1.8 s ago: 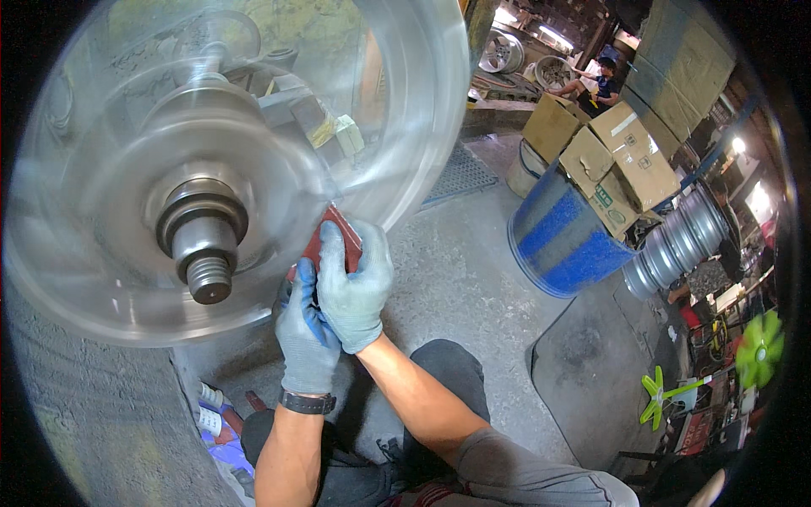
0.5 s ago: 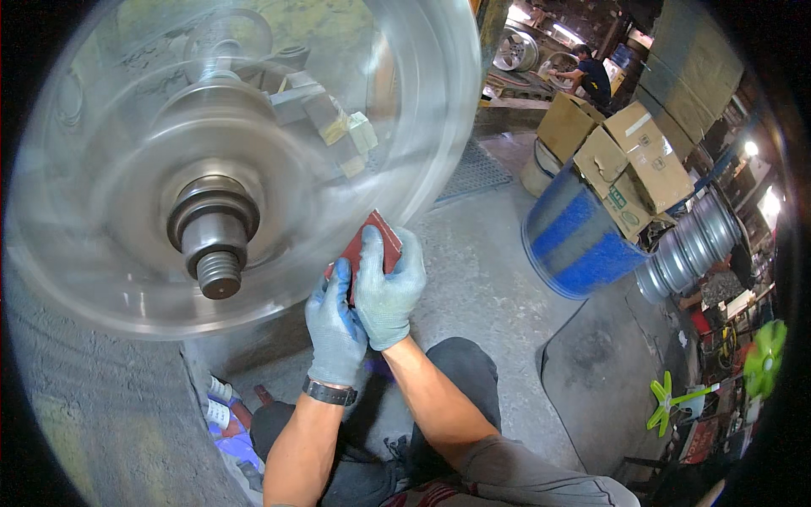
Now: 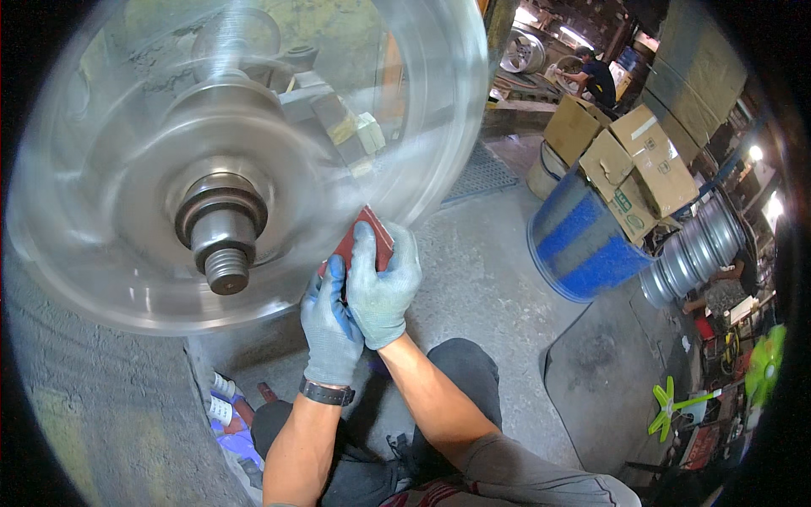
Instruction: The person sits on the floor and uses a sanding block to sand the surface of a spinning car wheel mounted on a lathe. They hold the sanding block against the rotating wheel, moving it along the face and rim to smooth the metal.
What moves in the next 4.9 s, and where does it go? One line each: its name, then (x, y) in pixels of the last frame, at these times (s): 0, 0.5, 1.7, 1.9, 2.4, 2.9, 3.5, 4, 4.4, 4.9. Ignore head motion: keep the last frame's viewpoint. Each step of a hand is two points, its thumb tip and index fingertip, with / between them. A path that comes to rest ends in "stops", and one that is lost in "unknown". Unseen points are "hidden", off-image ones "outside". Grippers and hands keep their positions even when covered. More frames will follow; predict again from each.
red sanding block: (357, 246) (346, 243) (373, 249) (377, 249) (376, 249) (358, 247) (361, 247) (366, 244) (347, 242) (317, 230)
left hand: (332, 270)/(342, 254) (325, 268)/(335, 253) (348, 265)/(360, 257) (349, 264)/(363, 255) (347, 263)/(362, 255) (332, 262)/(343, 253) (327, 264)/(339, 251) (346, 262)/(357, 243) (337, 260)/(350, 244) (306, 254)/(316, 235)
right hand: (362, 232)/(369, 227) (351, 229)/(358, 225) (378, 234)/(384, 233) (384, 235)/(388, 232) (383, 233)/(386, 231) (363, 226)/(372, 224) (374, 227)/(379, 219) (394, 227)/(409, 210) (353, 271)/(347, 227) (337, 272)/(319, 216)

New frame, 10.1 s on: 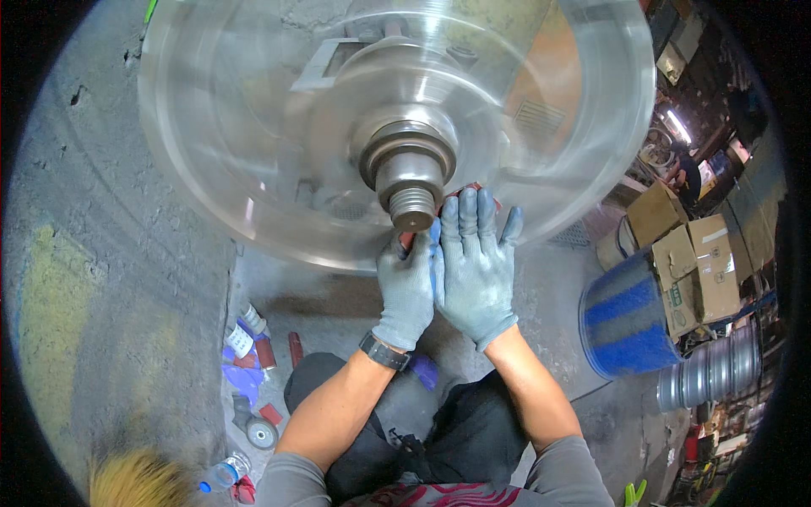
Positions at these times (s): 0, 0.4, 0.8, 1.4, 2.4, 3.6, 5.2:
left hand: (430, 229)/(432, 218) (423, 227)/(429, 219) (425, 231)/(429, 222) (428, 231)/(435, 223) (435, 230)/(441, 225) (427, 229)/(438, 225) (410, 225)/(416, 214)

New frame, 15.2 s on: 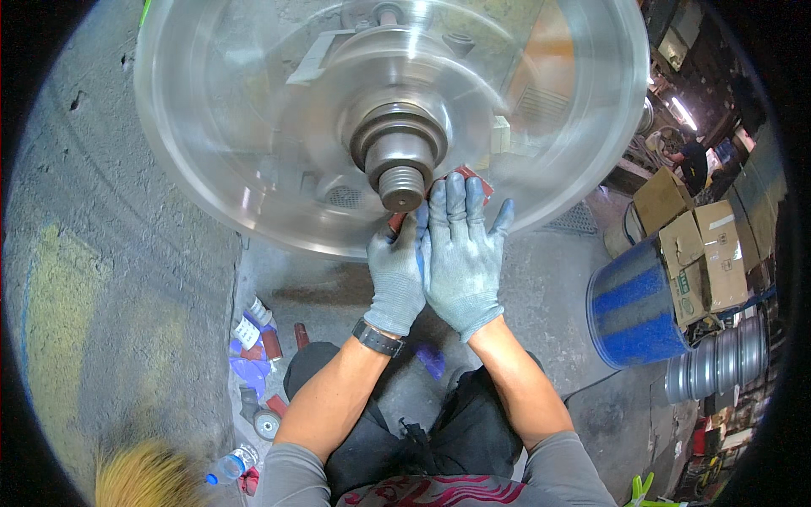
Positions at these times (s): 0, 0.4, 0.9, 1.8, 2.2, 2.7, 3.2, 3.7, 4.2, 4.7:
red sanding block: (441, 203) (442, 204) (442, 205) (443, 206) (445, 209) (450, 211) (453, 212) (456, 214) stops
left hand: (413, 213)/(422, 204) (413, 212)/(424, 202) (414, 217)/(423, 205) (417, 217)/(425, 206) (421, 217)/(429, 210) (424, 218)/(432, 211) (431, 215)/(437, 211) (430, 217)/(438, 212) (432, 217)/(440, 213) (436, 220)/(444, 215)

